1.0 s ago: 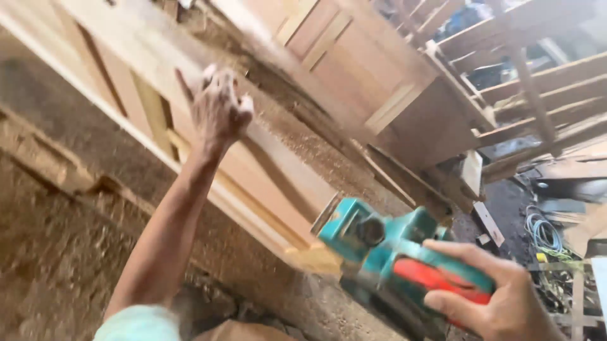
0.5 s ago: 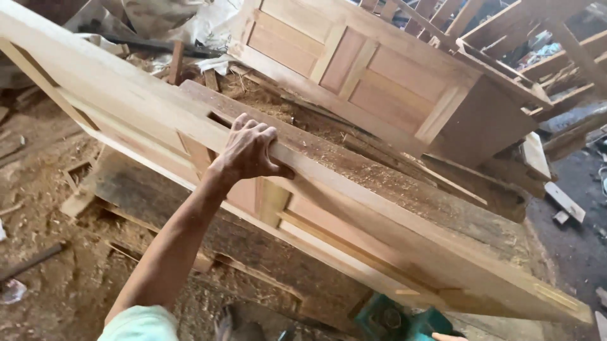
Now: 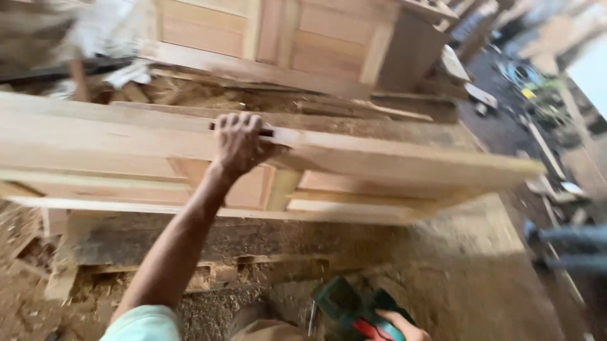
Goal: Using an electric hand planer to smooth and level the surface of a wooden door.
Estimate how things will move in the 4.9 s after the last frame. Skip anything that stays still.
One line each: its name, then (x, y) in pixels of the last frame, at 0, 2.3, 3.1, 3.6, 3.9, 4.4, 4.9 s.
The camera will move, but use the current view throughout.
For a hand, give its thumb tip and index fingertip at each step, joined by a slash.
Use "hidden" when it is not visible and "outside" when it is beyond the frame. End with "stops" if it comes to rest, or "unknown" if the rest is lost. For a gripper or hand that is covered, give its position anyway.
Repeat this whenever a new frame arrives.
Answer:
teal and red electric hand planer: (362, 313) (27, 309) (31, 277) outside outside outside outside
wooden panel door: (247, 180) (172, 166) (164, 189) (130, 196) (148, 211) (155, 195) (156, 186)
right hand: (366, 338)/(371, 312) outside/(42, 303) (36, 312)/(47, 254) outside outside outside outside

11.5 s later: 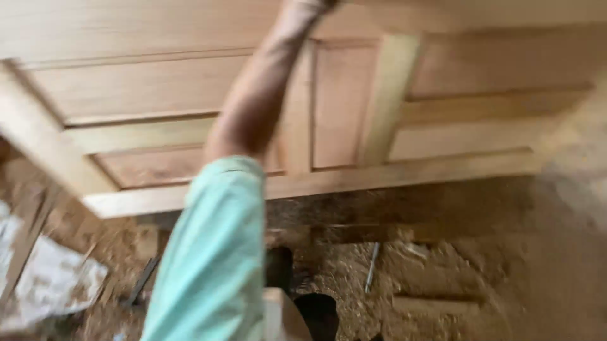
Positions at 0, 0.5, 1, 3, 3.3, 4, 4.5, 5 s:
teal and red electric hand planer: hidden hidden outside (385, 259) (376, 292) (391, 274) (382, 236) (383, 221)
wooden panel door: (340, 95) (331, 182) stops
left hand: (427, 30)/(415, 27) (336, 102)/(326, 84) (361, 202)/(360, 159) unknown

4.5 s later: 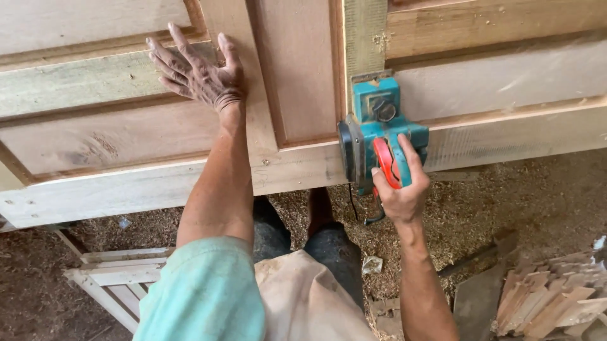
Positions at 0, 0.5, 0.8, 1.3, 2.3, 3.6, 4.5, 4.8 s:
teal and red electric hand planer: (382, 140) (388, 121) (391, 107) (370, 128) (290, 195) (178, 18) (271, 63) (358, 23)
left hand: (222, 37)/(169, 26) (227, 35)/(172, 25) (222, 32)/(166, 21) (224, 39)/(169, 27) (182, 50)/(141, 38) (125, 57)/(75, 43) (168, 41)/(102, 21) (248, 8)/outside

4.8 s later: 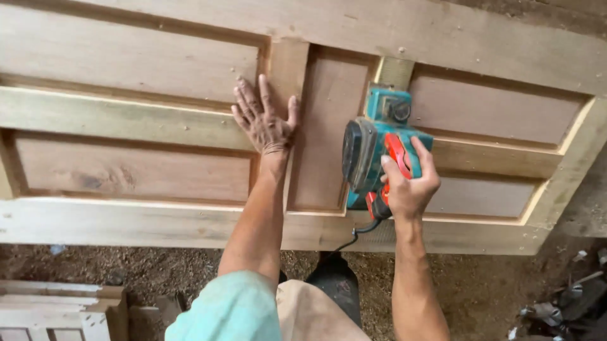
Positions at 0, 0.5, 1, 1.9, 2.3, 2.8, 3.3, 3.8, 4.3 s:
teal and red electric hand planer: (384, 147) (418, 41) (425, 212) (493, 318) (552, 292) (576, 254) (591, 244) (564, 249) outside
left hand: (293, 103)/(258, 80) (292, 100)/(257, 79) (290, 103)/(256, 80) (431, 205)/(424, 180) (454, 128)/(434, 125) (453, 130)/(437, 125) (448, 128)/(434, 124) (447, 128)/(436, 125) (440, 137)/(414, 131)
right hand: (383, 161)/(412, 139) (422, 36)/(452, 17) (430, 227)/(454, 203) (499, 335)/(509, 314) (553, 311)/(564, 297) (574, 272)/(590, 261) (591, 264)/outside (562, 271)/(579, 258) outside

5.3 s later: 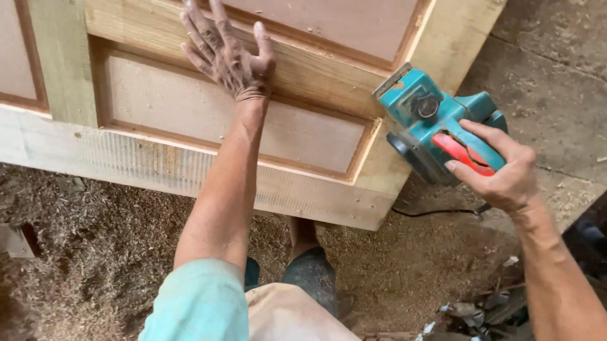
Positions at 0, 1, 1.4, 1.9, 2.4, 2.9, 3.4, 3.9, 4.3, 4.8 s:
teal and red electric hand planer: (441, 131) (410, 120) (350, 97) (91, 40) (272, 69) (385, 87) (197, 46) (73, 32) (197, 53) (383, 107)
left hand: (259, 23)/outside (152, 117)/(107, 133) (147, 117)/(105, 137) (158, 113)/(111, 130) (154, 116)/(106, 133) (160, 114)/(114, 132) (161, 113)/(111, 132) (160, 115)/(111, 132) (157, 119)/(109, 132) (158, 119)/(118, 130)
right hand: (450, 164)/(464, 125) (427, 141)/(429, 103) (369, 120)/(368, 82) (66, 22)/(72, 2) (288, 79)/(283, 37) (414, 112)/(413, 77) (214, 52)/(201, 15) outside (208, 56)/(195, 9) (410, 131)/(411, 97)

